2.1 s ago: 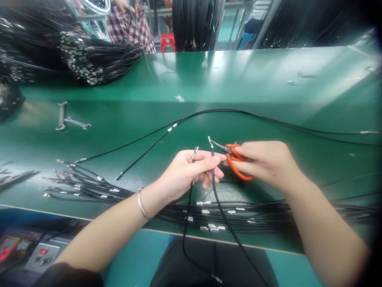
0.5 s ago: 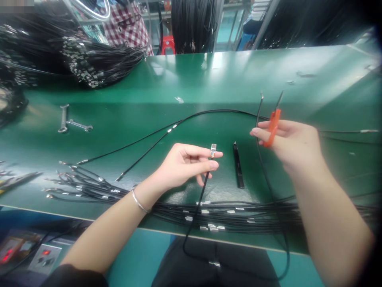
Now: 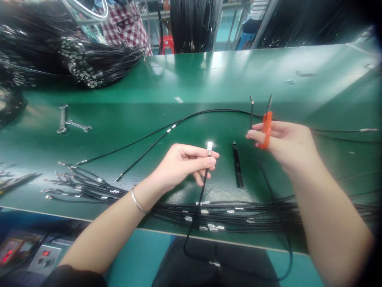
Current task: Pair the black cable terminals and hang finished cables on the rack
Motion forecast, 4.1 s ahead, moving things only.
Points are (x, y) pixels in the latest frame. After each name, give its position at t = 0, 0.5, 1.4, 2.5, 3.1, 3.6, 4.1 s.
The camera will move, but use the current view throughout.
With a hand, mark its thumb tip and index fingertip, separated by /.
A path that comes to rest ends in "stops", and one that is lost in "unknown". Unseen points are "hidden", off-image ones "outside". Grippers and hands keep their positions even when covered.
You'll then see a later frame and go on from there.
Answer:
orange-handled scissors: (267, 127) (245, 140) (245, 140) (244, 140) (324, 120) (331, 151) (338, 180)
black cable with metal terminals: (251, 277) (287, 243) (287, 244) (287, 244) outside hidden hidden
left hand: (219, 163)/(218, 159) (219, 162)/(219, 147) (217, 159)/(219, 148) (222, 167)/(225, 146) (145, 110)/(121, 80) unknown
right hand: (244, 134)/(252, 129) (228, 150)/(232, 142) (228, 149)/(232, 141) (228, 149)/(231, 142) (297, 120)/(298, 120) unknown

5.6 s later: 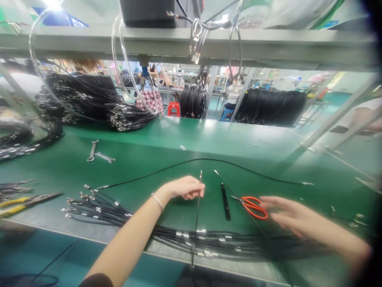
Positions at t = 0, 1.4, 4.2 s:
black cable with metal terminals: (263, 237) (240, 262) hidden
left hand: (208, 187)/(202, 195) (212, 187)/(207, 187) (214, 182)/(210, 180)

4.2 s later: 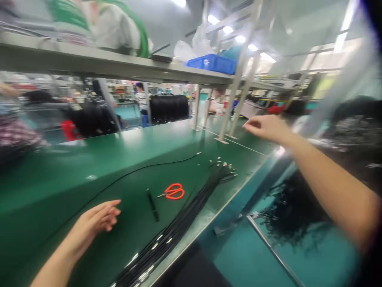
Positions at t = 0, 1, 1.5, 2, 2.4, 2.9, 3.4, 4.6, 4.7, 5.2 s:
black cable with metal terminals: (134, 171) (130, 226) outside outside outside outside outside outside outside outside
left hand: (118, 205)/(119, 203) (61, 209)/(90, 207) (103, 205)/(112, 207) (112, 206)/(123, 210) (117, 208)/(123, 220) (90, 198)/(104, 196) (101, 209)/(104, 209) (106, 212)/(109, 209) (107, 212)/(110, 209) (123, 223)/(127, 217)

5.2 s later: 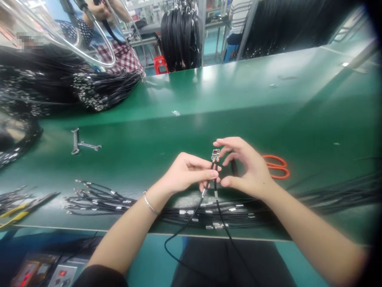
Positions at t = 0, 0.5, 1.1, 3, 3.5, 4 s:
black cable with metal terminals: (188, 267) (196, 262) (195, 262) hidden hidden hidden
left hand: (220, 176)/(221, 170) (222, 181)/(223, 173) (224, 183)/(225, 178) unknown
right hand: (216, 184)/(217, 143) (217, 194)/(213, 153) (224, 190)/(214, 155) unknown

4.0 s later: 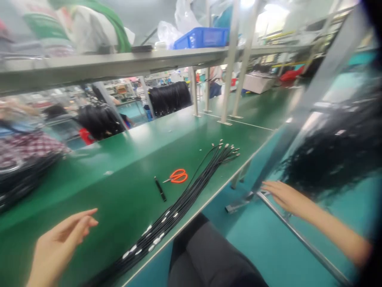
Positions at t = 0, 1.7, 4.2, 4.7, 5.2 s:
bundle of black cables: hidden hidden hidden (85, 226) (151, 181)
left hand: (89, 213)/(95, 211) outside unknown
right hand: (270, 193)/(261, 190) outside unknown

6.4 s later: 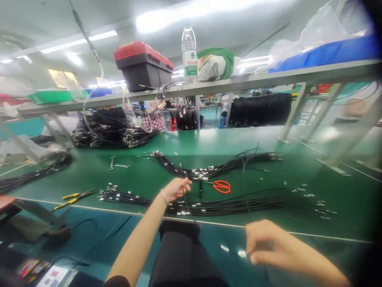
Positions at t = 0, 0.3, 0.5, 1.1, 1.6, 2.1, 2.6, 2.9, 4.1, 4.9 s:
black cable with metal terminals: (192, 219) (193, 227) (193, 226) (188, 225) (190, 222) (188, 228) (188, 229) (188, 230) outside outside
left hand: (190, 178)/(193, 185) (196, 173)/(197, 174) (193, 166)/(195, 169) (193, 172)/(196, 178) (192, 167)/(195, 174) (194, 171)/(195, 173) stops
right hand: (251, 258)/(251, 258) (234, 176)/(237, 181) (228, 166)/(228, 174) (209, 157)/(208, 161) (201, 195)/(193, 198) (196, 178)/(200, 181) (191, 191)/(199, 190) (190, 191)/(200, 190) outside outside

